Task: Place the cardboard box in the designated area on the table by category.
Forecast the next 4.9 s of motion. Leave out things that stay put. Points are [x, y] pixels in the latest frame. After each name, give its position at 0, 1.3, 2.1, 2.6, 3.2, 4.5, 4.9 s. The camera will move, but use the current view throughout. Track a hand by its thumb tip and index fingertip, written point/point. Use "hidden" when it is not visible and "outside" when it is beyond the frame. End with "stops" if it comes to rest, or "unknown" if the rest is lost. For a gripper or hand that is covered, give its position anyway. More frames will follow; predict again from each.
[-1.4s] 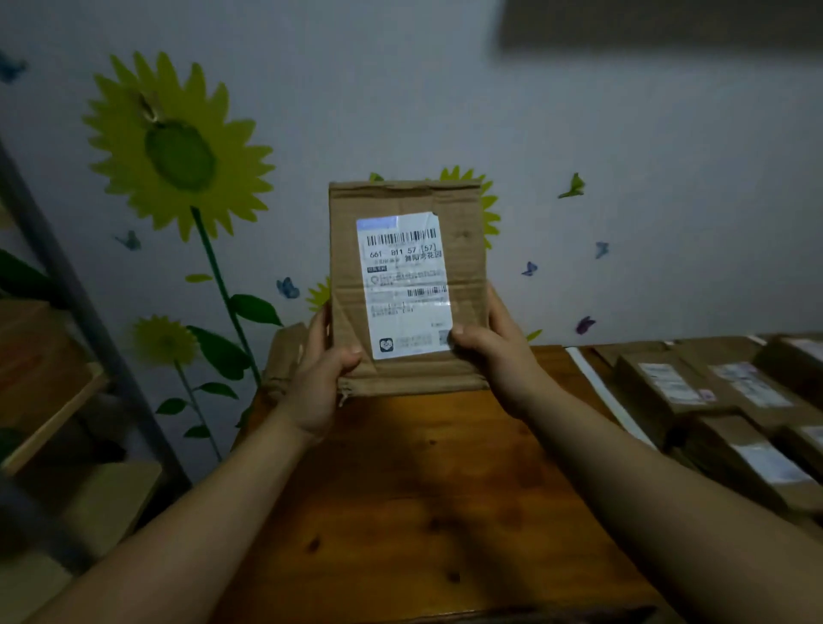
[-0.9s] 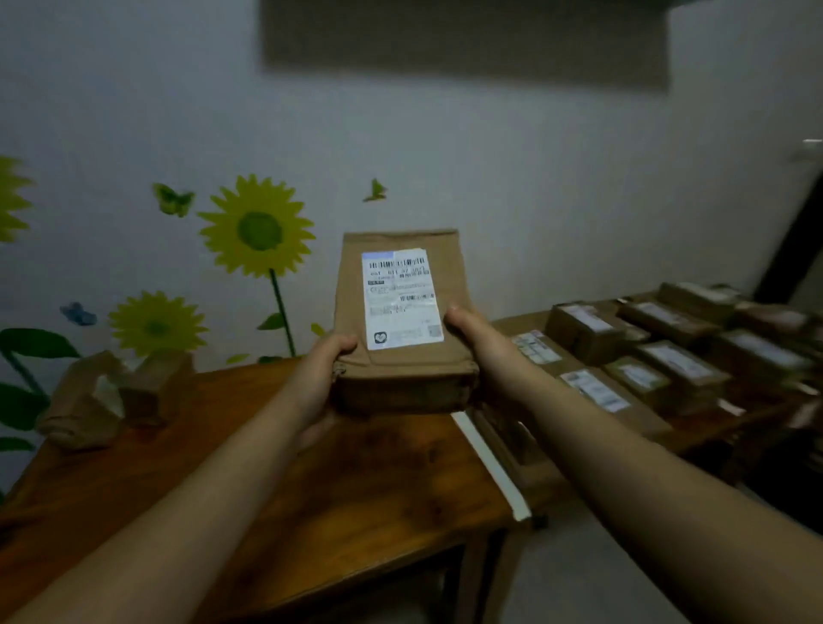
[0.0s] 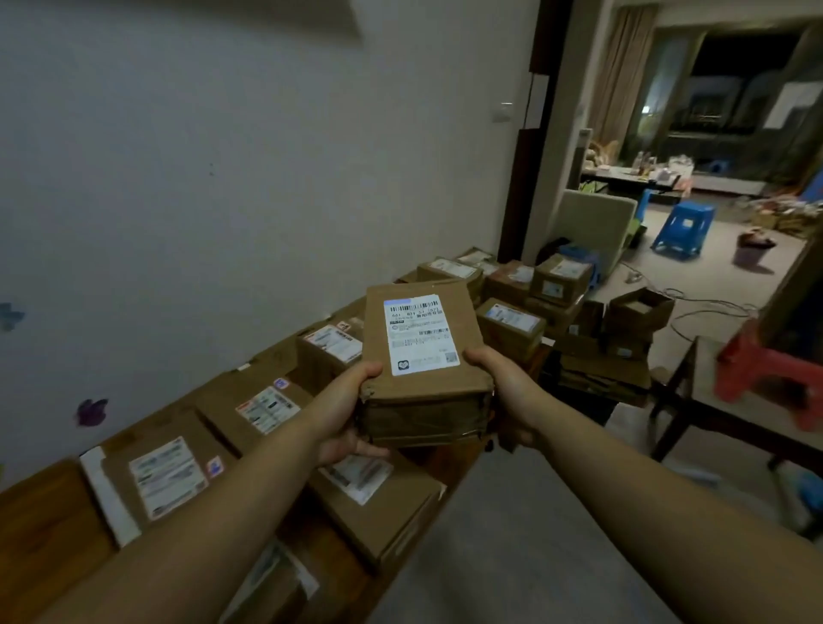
large cardboard box with white and blue label: [424, 360] [424, 366] [425, 358] [426, 358] [439, 345] [445, 338] [445, 338]
left hand: [381, 363]/[397, 375] [424, 363]/[394, 349] [427, 362]/[385, 353] [436, 371]/[394, 355] [455, 348]/[422, 334] [380, 351]/[335, 342] outside
right hand: [469, 351]/[457, 353] [457, 335]/[448, 327] [456, 332]/[447, 316] [455, 333]/[450, 311] [472, 324]/[464, 312] [419, 308]/[406, 290] [162, 438]/[163, 392]

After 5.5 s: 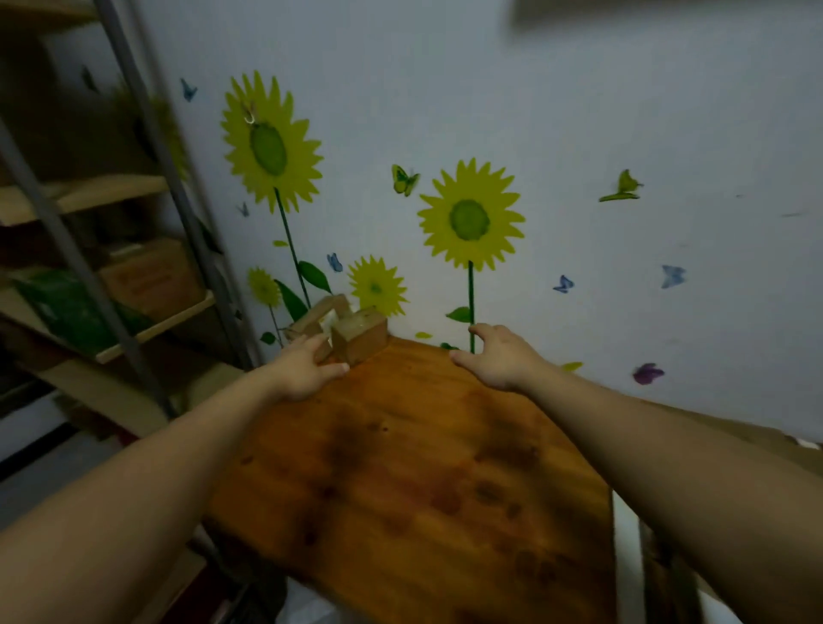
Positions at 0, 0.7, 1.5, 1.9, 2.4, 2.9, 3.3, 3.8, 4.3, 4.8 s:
small taped cardboard box with torn white label: [360, 335] [360, 335] [371, 334] [395, 303] [462, 291] [562, 316] outside hidden hidden hidden
left hand: [351, 363]/[330, 331] [329, 300]/[323, 291] [357, 327]/[361, 327] [375, 277]/[384, 293] [447, 297]/[430, 267] [517, 342]/[510, 275] outside unknown
right hand: [447, 350]/[470, 326] [362, 301]/[386, 293] [361, 332]/[375, 324] [397, 286]/[403, 297] [479, 284]/[494, 286] [559, 342]/[581, 322] outside unknown

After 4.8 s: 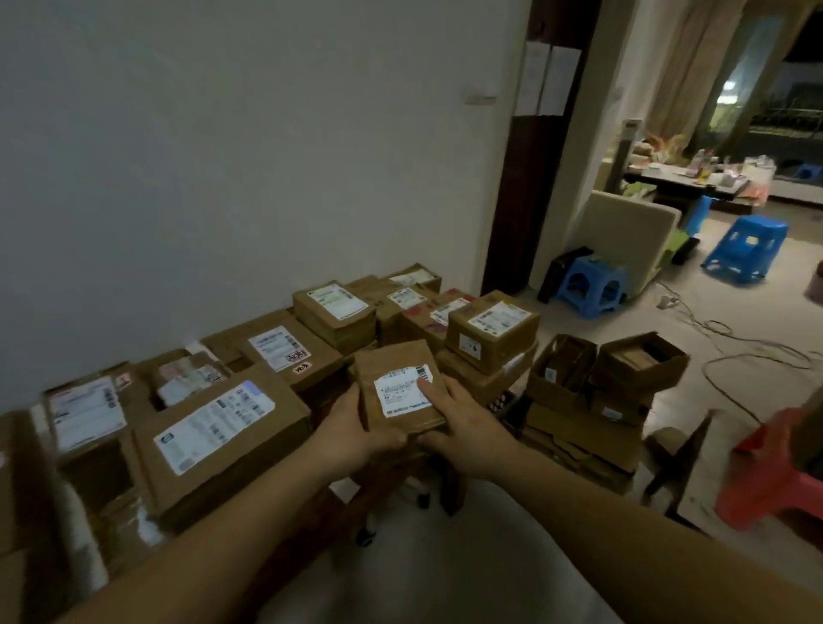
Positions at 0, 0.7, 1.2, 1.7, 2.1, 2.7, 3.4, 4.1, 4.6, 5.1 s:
small taped cardboard box with torn white label: [403, 389] [369, 422] [363, 419] [367, 435] stops
left hand: [406, 439]/[388, 379] [390, 459]/[355, 418] [373, 446]/[343, 414] [357, 399]/[327, 356] [19, 512]/outside unknown
right hand: [415, 430]/[420, 366] [390, 443]/[371, 397] [383, 443]/[365, 404] [342, 406]/[316, 359] [118, 436]/[101, 364] unknown

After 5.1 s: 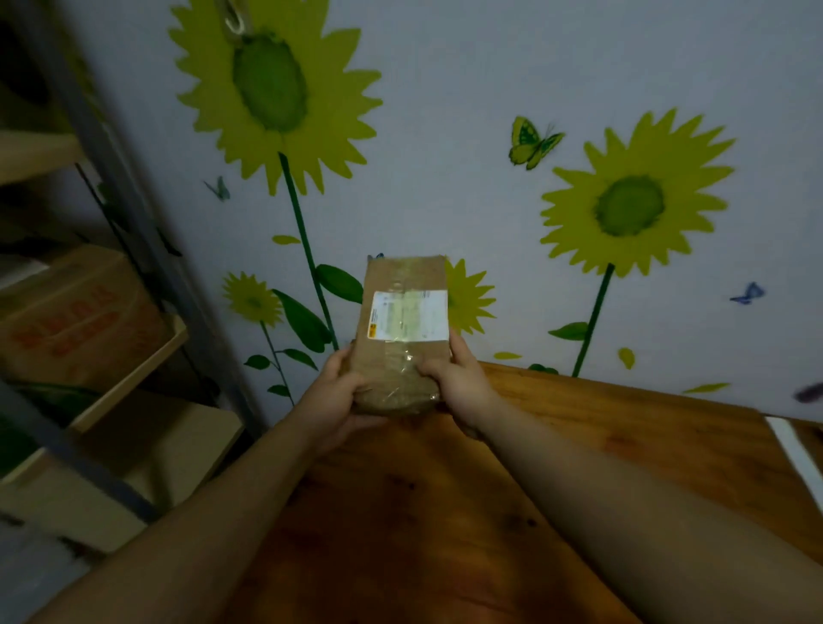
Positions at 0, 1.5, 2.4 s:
oblong taped cardboard box with yellowish label: [403, 335] hidden outside

